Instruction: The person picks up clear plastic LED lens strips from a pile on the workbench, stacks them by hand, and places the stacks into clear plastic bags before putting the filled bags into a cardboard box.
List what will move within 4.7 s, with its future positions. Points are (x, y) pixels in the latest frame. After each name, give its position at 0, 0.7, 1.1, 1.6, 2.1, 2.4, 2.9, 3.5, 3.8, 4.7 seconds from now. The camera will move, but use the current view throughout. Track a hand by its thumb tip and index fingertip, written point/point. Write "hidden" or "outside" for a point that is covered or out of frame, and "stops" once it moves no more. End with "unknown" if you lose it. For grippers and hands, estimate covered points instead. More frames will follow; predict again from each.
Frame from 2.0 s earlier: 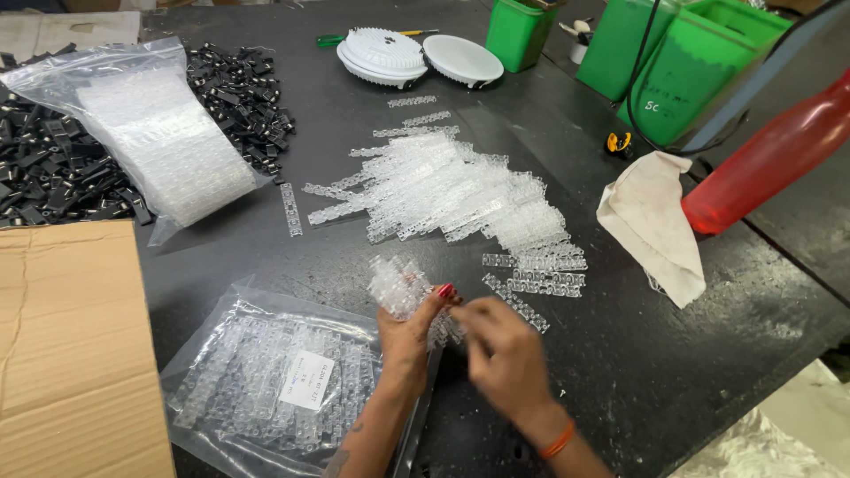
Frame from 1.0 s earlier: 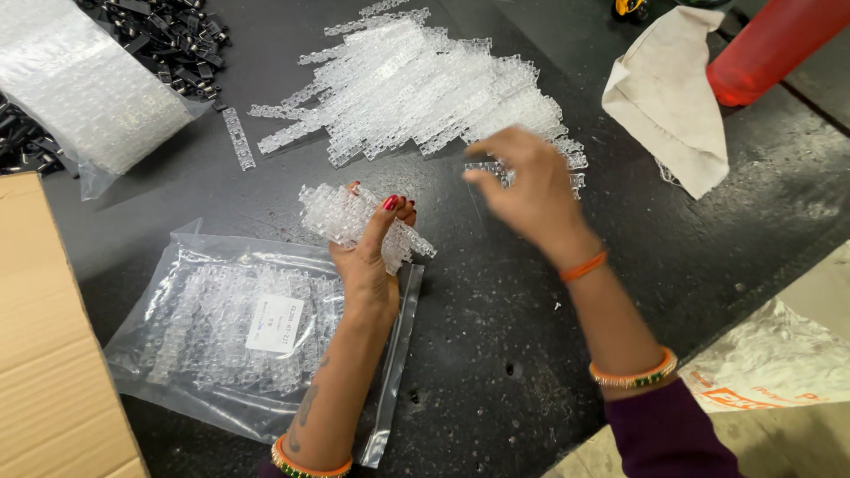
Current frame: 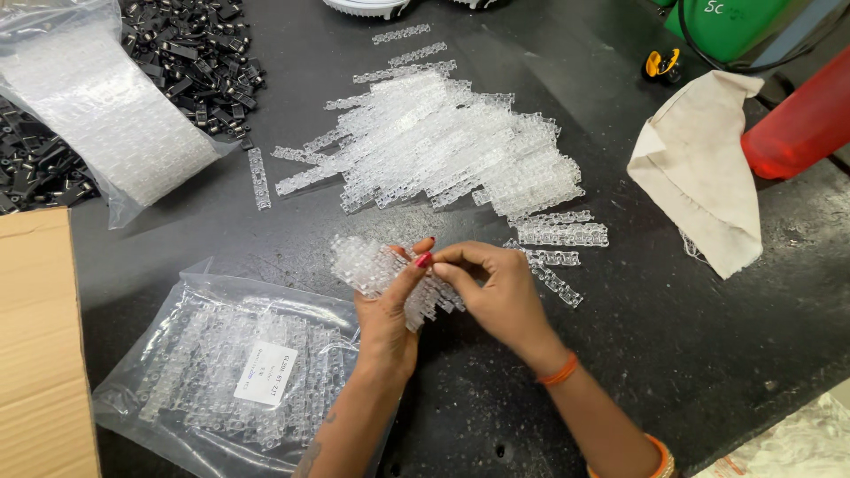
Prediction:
stack of clear lens strips: (392, 278) (394, 280) (389, 280) (400, 272) (408, 275) (415, 276) (413, 274) (446, 282) (494, 304) (536, 328)
single clear lens strip: hidden hidden hidden hidden (558, 240) (557, 242) (502, 306) stops
left hand: (422, 261)/(399, 246) (428, 275)/(370, 268) (422, 269)/(392, 248) (424, 261)/(408, 245) (437, 269)/(394, 255) (439, 269)/(406, 247) (438, 269)/(414, 248) (491, 310)/(461, 248) (510, 331)/(494, 289) (455, 391)/(422, 334)
right hand: (438, 268)/(433, 259) (512, 234)/(511, 220) (432, 269)/(432, 267) (527, 252)/(530, 250) (459, 287)/(446, 275) (563, 249)/(571, 236) (523, 264)/(519, 255) (511, 290)/(501, 250) (472, 334)/(521, 244) (530, 304)/(526, 285)

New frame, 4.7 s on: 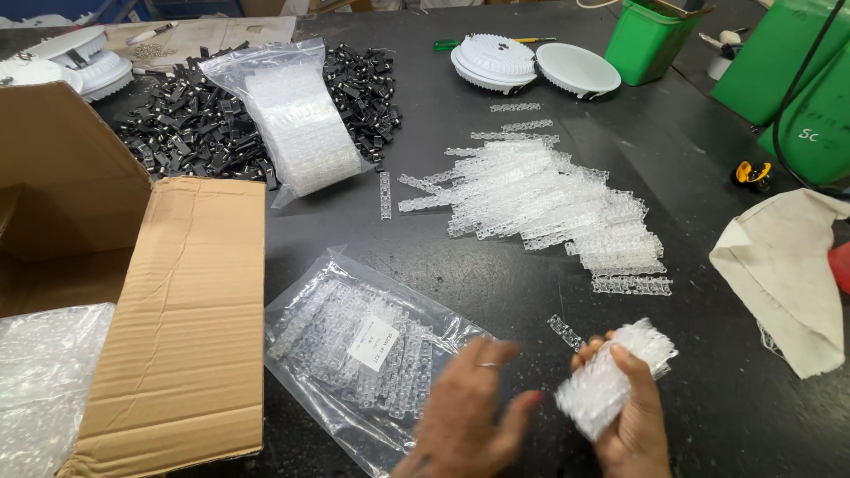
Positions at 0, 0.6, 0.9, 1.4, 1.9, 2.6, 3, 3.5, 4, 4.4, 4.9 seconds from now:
clear plastic bag with white label: (369, 352) (373, 349) (365, 343) (351, 342) (347, 345) (352, 340) (359, 336) (347, 334) (360, 332) (350, 321) (340, 316)
stack of clear lens strips: (615, 377) (568, 421) (512, 424) (478, 415) (444, 376) hidden hidden hidden hidden hidden hidden
single clear lens strip: (571, 336) (571, 336) (571, 336) (571, 336) (571, 336) (571, 336) (571, 336) (571, 336) (571, 336) (572, 334) (452, 310)
left hand: (540, 406)/(515, 350) (459, 413)/(440, 410) (438, 412)/(436, 397) (424, 395)/(425, 379) (455, 415)/(453, 400) (465, 405)/(461, 395) (469, 414)/(462, 403) (460, 401)/(456, 387) (470, 440)/(462, 375) (424, 402)/(423, 351) (460, 290)/(474, 286)
right hand: (615, 351)/(610, 336) (555, 423)/(537, 408) (515, 448)/(485, 417) (462, 419)/(456, 416) (421, 413)/(441, 397) (366, 320)/(392, 277) (441, 407)/(434, 365) (373, 294)/(374, 290) (556, 400)/(531, 398) (591, 363)/(595, 358) (582, 239)/(596, 207)

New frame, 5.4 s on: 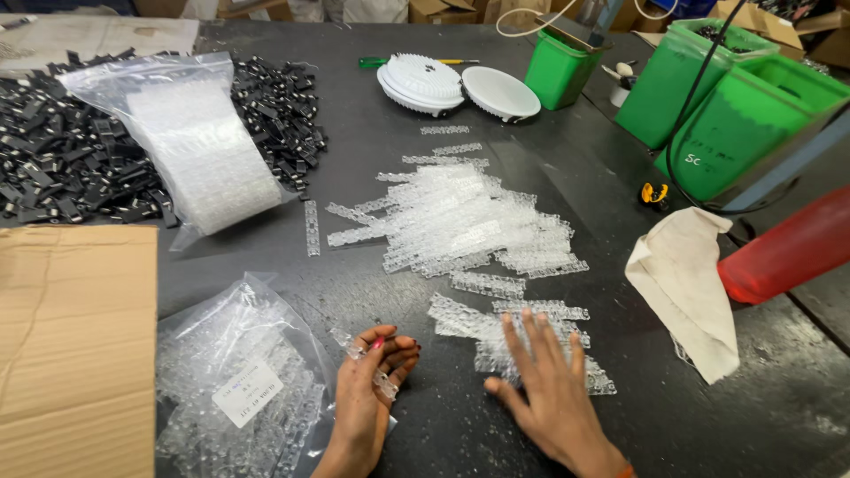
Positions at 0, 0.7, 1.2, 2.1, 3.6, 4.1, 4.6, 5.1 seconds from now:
stack of clear lens strips: hidden hidden (403, 426) (449, 422) (435, 435) (427, 432) (394, 408) (392, 402)
single clear lens strip: (364, 364) (405, 444) hidden hidden hidden hidden hidden hidden
left hand: (376, 343)/(390, 332) (422, 416)/(441, 405) (405, 395)/(430, 392) (446, 387)/(459, 380) (431, 392)/(443, 393) (454, 395)/(447, 388) (404, 362)/(419, 372) (411, 371)/(401, 369)
right hand: (491, 378)/(510, 313) (515, 415)/(518, 399) (512, 417)/(511, 387) (590, 431)/(575, 407) (529, 357)/(526, 339) (513, 391)/(510, 390) (477, 321)/(478, 314) (433, 399)/(440, 401)

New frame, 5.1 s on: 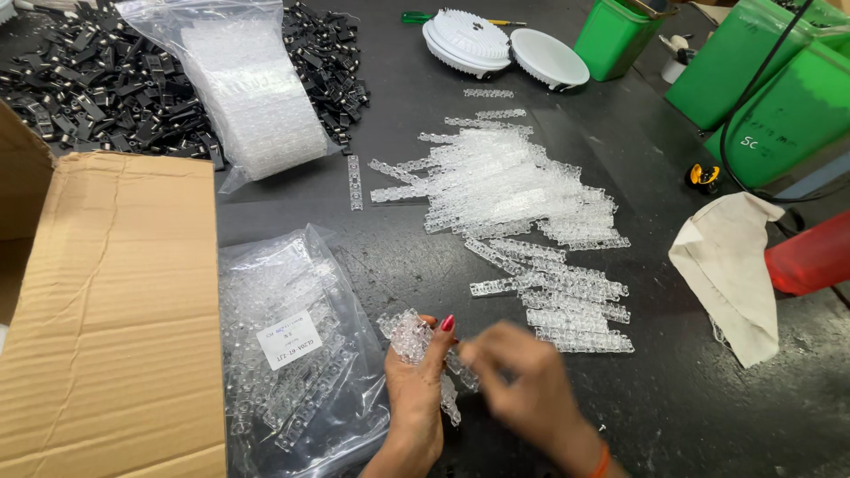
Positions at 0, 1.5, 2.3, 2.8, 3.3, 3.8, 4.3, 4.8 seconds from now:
clear plastic bag with white label: (297, 351) (297, 351) (297, 351) (297, 351) (297, 351) (297, 351) (304, 362) (321, 347)
stack of clear lens strips: (425, 356) (427, 356) (443, 366) (477, 377) (477, 426) (498, 463) (411, 475) (389, 390)
left hand: (446, 328)/(435, 326) (453, 334)/(447, 327) (472, 335)/(461, 336) (519, 380)/(496, 350) (467, 437)/(471, 406) (463, 456)/(455, 447) (302, 452)/(304, 435) (350, 424)/(353, 399)
right hand: (468, 355)/(473, 359) (464, 378)/(457, 353) (560, 331)/(562, 311) (514, 404)/(520, 385) (494, 456)/(514, 398) (487, 469)/(489, 437) (442, 464)/(435, 432) (373, 415)/(373, 380)

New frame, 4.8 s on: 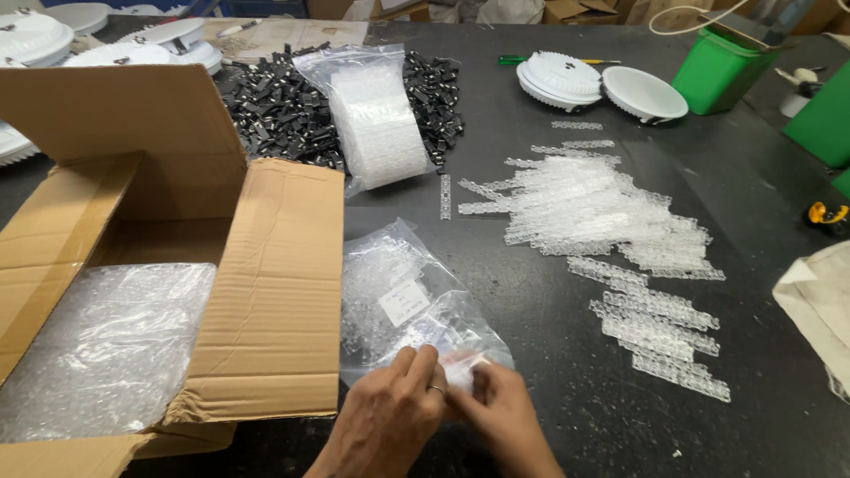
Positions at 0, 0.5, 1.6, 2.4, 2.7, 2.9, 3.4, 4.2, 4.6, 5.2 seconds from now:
clear plastic bag with white label: (414, 312) (416, 315) (403, 328) stops
stack of clear lens strips: hidden hidden (569, 369) (538, 390) (546, 380) (543, 390) (535, 391) (542, 384) (528, 381) (532, 373)
left hand: (429, 384)/(433, 364) (414, 401)/(423, 382) (585, 369)/(590, 356) (554, 361)/(572, 364) (554, 360)/(576, 355) (540, 355)/(556, 364) (547, 360)/(559, 362) (545, 354)/(555, 342) (541, 347)/(547, 355) (538, 341)/(551, 343)
right hand: (444, 389)/(446, 362) (524, 417)/(485, 377) (605, 399)/(611, 391) (671, 399)/(674, 390) (570, 409)/(566, 392) (616, 413)/(617, 407) (642, 424)/(651, 413) (582, 399)/(587, 387) (645, 350)/(647, 346) (603, 379)/(609, 363)

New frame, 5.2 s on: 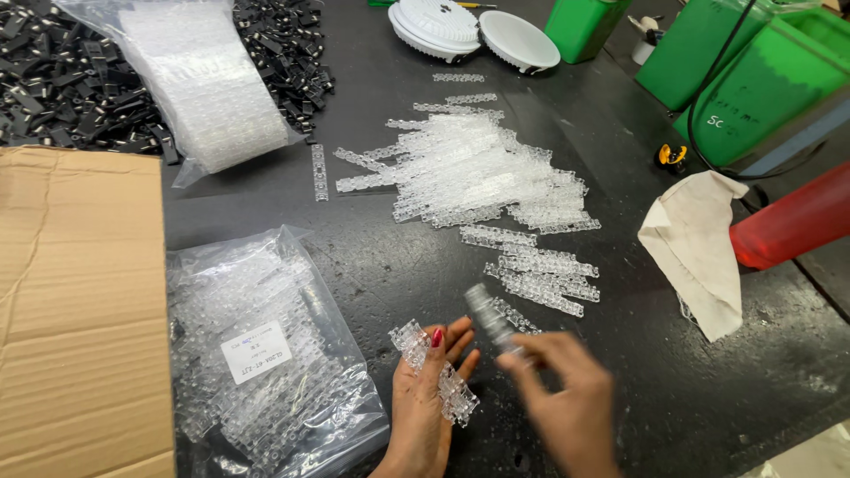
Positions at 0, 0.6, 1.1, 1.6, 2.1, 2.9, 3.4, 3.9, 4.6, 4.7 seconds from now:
stack of clear lens strips: (433, 370) (432, 370) (434, 371) (435, 369) (438, 363) (430, 358) (427, 354) (430, 345) (440, 343) (455, 342)
left hand: (436, 335)/(451, 331) (442, 331)/(441, 331) (442, 334)/(442, 330) (455, 339)/(438, 330) (467, 347)/(458, 330) (447, 331)/(437, 326) (453, 337)/(428, 308) (453, 329)/(451, 311) (472, 349)/(471, 328) (481, 357)/(477, 336)
right hand: (506, 361)/(511, 342) (516, 355)/(519, 340) (543, 294)/(550, 279) (511, 355)/(516, 349) (552, 316)/(560, 302) (544, 326)/(548, 317) (556, 305)/(562, 290) (550, 324)/(543, 311) (563, 309)/(569, 295) (563, 312)/(568, 302)

